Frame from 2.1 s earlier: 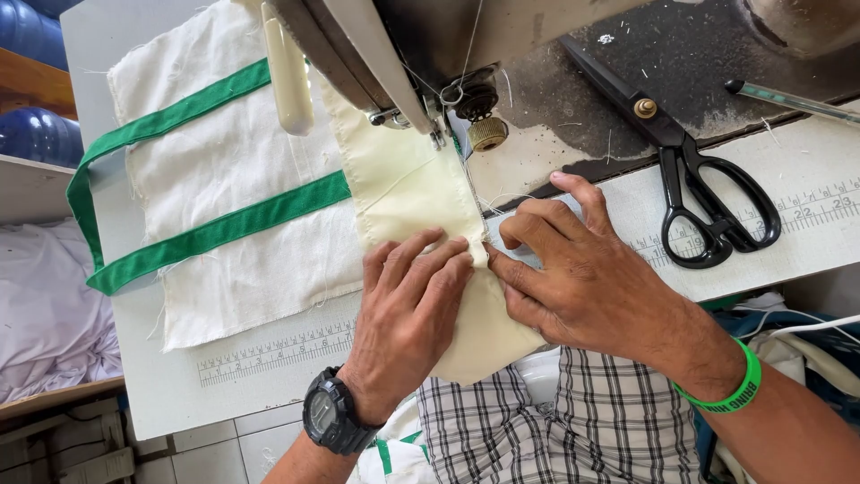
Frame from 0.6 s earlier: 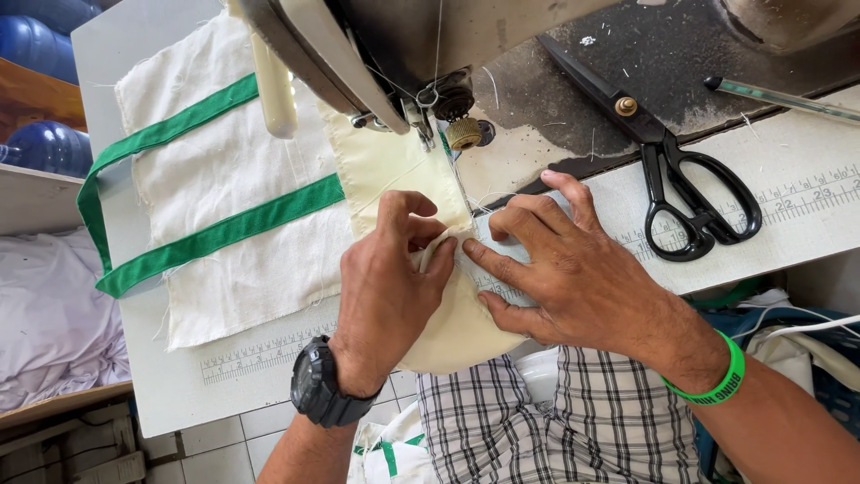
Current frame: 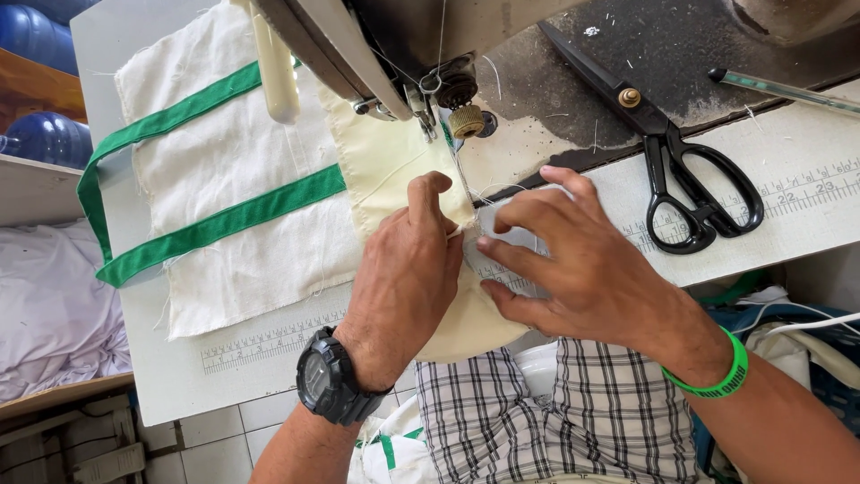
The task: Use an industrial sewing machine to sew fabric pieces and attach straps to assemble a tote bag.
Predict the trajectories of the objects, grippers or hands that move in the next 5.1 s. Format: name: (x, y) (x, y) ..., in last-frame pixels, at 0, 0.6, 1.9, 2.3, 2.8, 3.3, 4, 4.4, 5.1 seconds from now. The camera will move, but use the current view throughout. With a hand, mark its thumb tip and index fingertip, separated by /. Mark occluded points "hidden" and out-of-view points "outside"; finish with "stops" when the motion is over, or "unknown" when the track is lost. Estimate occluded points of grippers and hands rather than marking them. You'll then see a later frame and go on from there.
ballpoint pen with black cap: (789, 93) (788, 101) (540, 200) (535, 215) (532, 220) (531, 220) (531, 219) (530, 219) (544, 210)
left hand: (450, 236)/(449, 192) (447, 237)/(439, 175) (451, 235)/(437, 167) (451, 237)/(436, 166) (449, 238)/(438, 168) (449, 237)/(443, 195) (444, 240)/(441, 207) (447, 240)/(442, 208) (470, 251)/(456, 226)
right hand: (478, 284)/(487, 244) (795, 108)/(789, 86) (471, 183)/(513, 224) (473, 196)/(518, 228) (472, 202)/(515, 231) (470, 202)/(514, 231) (472, 200)/(517, 232) (470, 201)/(517, 232) (482, 183)/(524, 220)

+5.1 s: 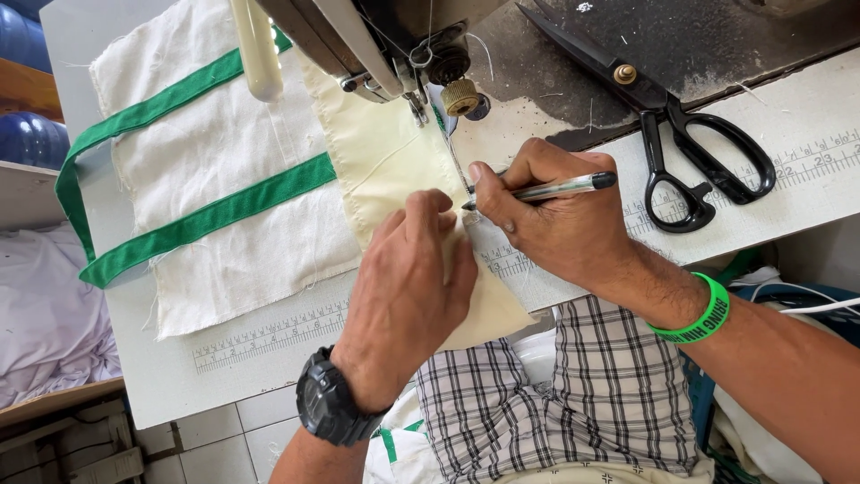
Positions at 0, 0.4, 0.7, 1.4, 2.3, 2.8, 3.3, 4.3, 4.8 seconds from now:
cream fabric strip: (387, 153) (389, 165) (390, 166) (393, 167) (393, 172) (395, 175) (390, 174) (391, 184) (393, 199)
white bag panel with green strap: (218, 164) (218, 164) (218, 164) (218, 164) (218, 164) (218, 164) (218, 164) (218, 164) (206, 187)
ballpoint pen with black cap: (539, 192) (532, 200) (529, 202) (530, 205) (772, 79) (765, 95) (761, 111) stops
left hand: (465, 237)/(450, 212) (484, 288)/(469, 232) (482, 295)/(472, 235) (487, 289)/(475, 236) (471, 271)/(470, 269) (453, 255)/(454, 261) (432, 234)/(425, 247) (466, 267)/(463, 258) (445, 214)/(425, 184)
right hand: (476, 168)/(519, 204) (471, 177)/(512, 210) (469, 179)/(510, 212) (470, 184)/(515, 214) (728, 66)/(756, 50) (720, 89)/(757, 42) (702, 117)/(748, 65) (489, 258)/(485, 241) (485, 272)/(481, 253)

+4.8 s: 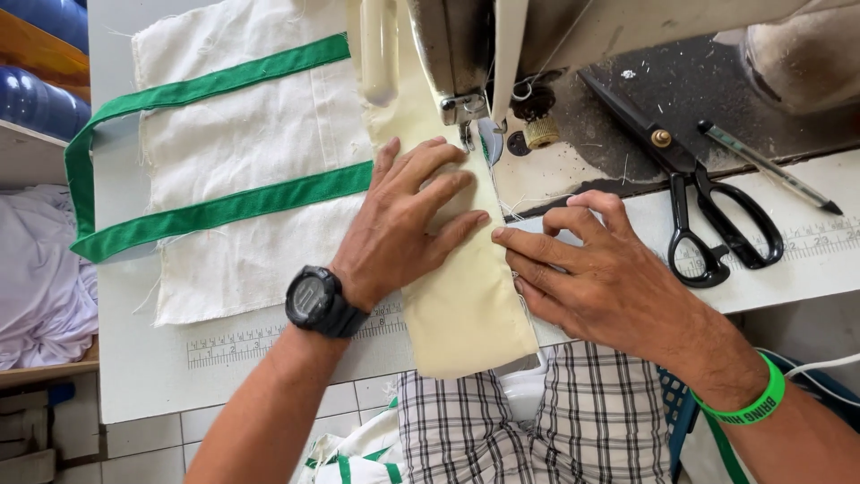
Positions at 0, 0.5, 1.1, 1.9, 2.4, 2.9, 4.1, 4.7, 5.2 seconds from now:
white bag panel with green strap: (255, 155) (254, 156) (257, 153) (262, 151) (258, 157) (257, 154) (251, 128) (246, 108) (253, 103)
left hand: (483, 217)/(468, 186) (485, 217)/(467, 175) (488, 227)/(472, 194) (492, 228)/(475, 192) (438, 103)/(448, 62) (439, 85)/(456, 57) (448, 38)/(466, 17) (439, 29)/(435, 19) (472, 204)/(469, 189)
right hand: (515, 276)/(513, 258) (509, 278)/(513, 265) (518, 276)/(518, 257) (521, 277)/(515, 255) (516, 280)/(519, 263) (514, 274)/(522, 259) (508, 240)/(505, 225) (501, 231)/(494, 197) (504, 228)/(494, 194)

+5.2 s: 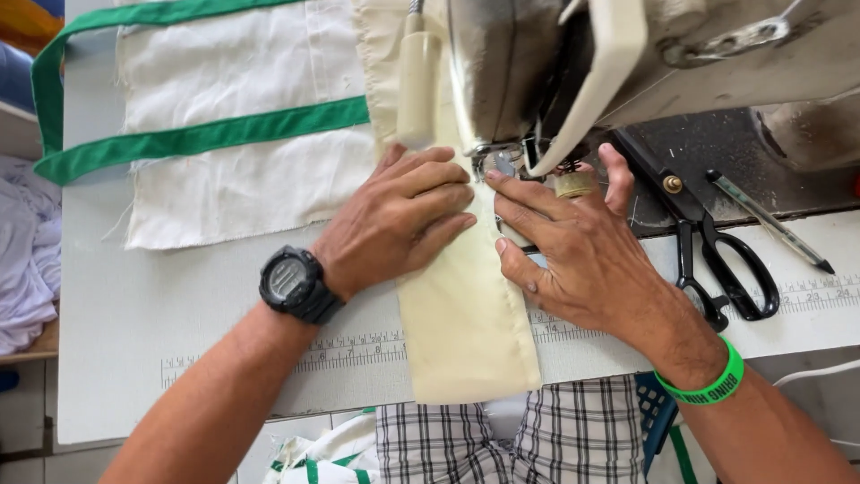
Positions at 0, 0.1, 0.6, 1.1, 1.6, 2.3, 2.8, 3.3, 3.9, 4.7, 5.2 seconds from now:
cream fabric strip: (437, 195) (432, 193) (433, 188) (435, 198) (438, 186) (445, 182) (446, 168) (437, 155) (427, 155) (425, 160) (421, 174)
white bag panel with green strap: (249, 91) (246, 81) (255, 76) (254, 80) (259, 65) (238, 118) (226, 201) (219, 158) (228, 155) (233, 163) (233, 162)
black tailor's scissors: (689, 212) (689, 212) (689, 212) (689, 212) (689, 212) (689, 212) (689, 212) (689, 212) (666, 189) (708, 183) (676, 167)
left hand: (473, 217)/(470, 201) (468, 218)/(472, 196) (466, 213)/(453, 206) (469, 208)/(453, 200) (472, 201)/(464, 193) (423, 190)/(433, 138) (440, 209)/(411, 144) (498, 215)/(448, 174) (423, 217)/(424, 227) (442, 225)/(444, 236) (480, 232)/(490, 204)
right hand: (502, 244)/(494, 208) (499, 247)/(495, 206) (497, 253)/(494, 200) (497, 250)/(496, 191) (497, 245)/(495, 186) (512, 345)/(518, 301) (593, 384)/(628, 331) (665, 279)/(696, 232) (642, 163)/(637, 108) (542, 198)/(571, 151) (510, 188)/(567, 176)

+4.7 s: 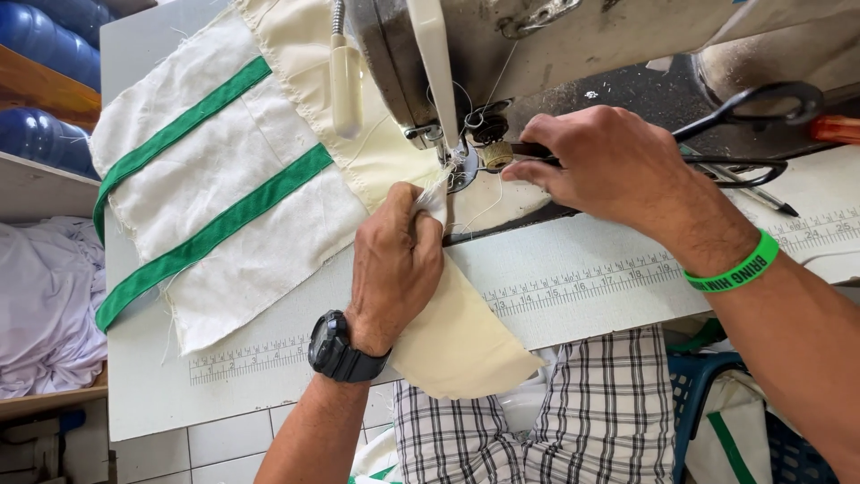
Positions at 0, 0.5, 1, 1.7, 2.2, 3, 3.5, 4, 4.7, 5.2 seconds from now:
cream fabric strip: (390, 161) (388, 175) (387, 177) (385, 178) (388, 177) (386, 180) (363, 194) (439, 224) (403, 224) (396, 226)
white bag panel with green strap: (222, 181) (221, 181) (217, 186) (214, 187) (216, 185) (222, 264) (284, 314) (293, 313) (295, 307) (298, 296)
black tailor's scissors: (658, 148) (626, 136) (620, 135) (619, 135) (634, 134) (591, 152) (607, 139) stops
left hand: (414, 218)/(415, 227) (449, 220)/(454, 193) (459, 227)/(466, 199) (457, 226)/(465, 197) (457, 224)/(461, 200) (384, 258)/(352, 197) (396, 237)/(410, 198) (424, 180)/(401, 155) (369, 162)/(401, 127) (376, 139)/(404, 123)
right hand: (507, 184)/(530, 138) (478, 179)/(531, 162) (476, 181)/(540, 171) (474, 181)/(537, 166) (487, 172)/(549, 168) (512, 179)/(517, 140) (586, 364)/(594, 308) (592, 443)/(590, 459) (424, 457)/(436, 464) (405, 440)/(400, 438)

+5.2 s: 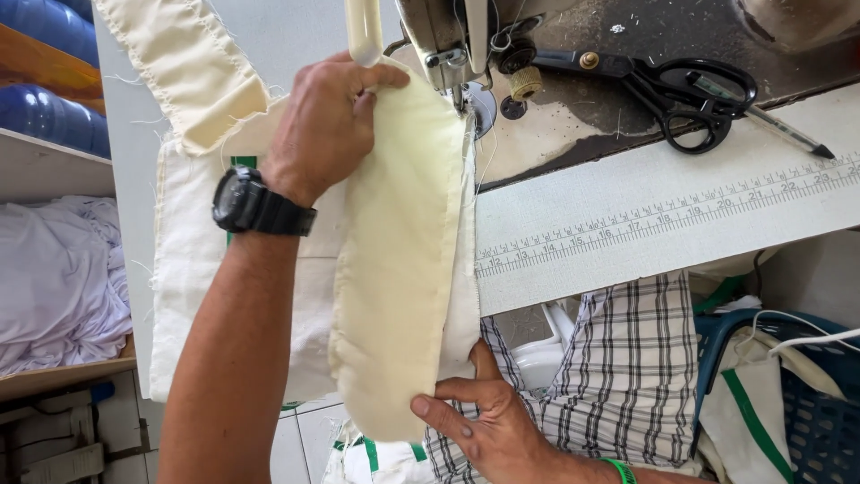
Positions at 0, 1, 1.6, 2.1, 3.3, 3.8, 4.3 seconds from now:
cream fabric strip: (400, 188) (433, 205) (436, 211) (434, 224) (434, 203) (444, 198) (448, 195)
white bag panel with green strap: (302, 262) (336, 316) (335, 312) (332, 304) (343, 315) stops
left hand: (376, 95)/(405, 76) (467, 172)/(450, 159) (483, 202)/(468, 157) (486, 206)/(462, 145) (495, 217)/(466, 138) (503, 215)/(469, 142) (509, 211)/(470, 140)
right hand: (417, 404)/(412, 403) (533, 417)/(540, 435) (532, 429)/(505, 425) (522, 414)/(527, 418) (536, 273)/(538, 233) (504, 204)/(493, 147) (505, 204)/(494, 154)

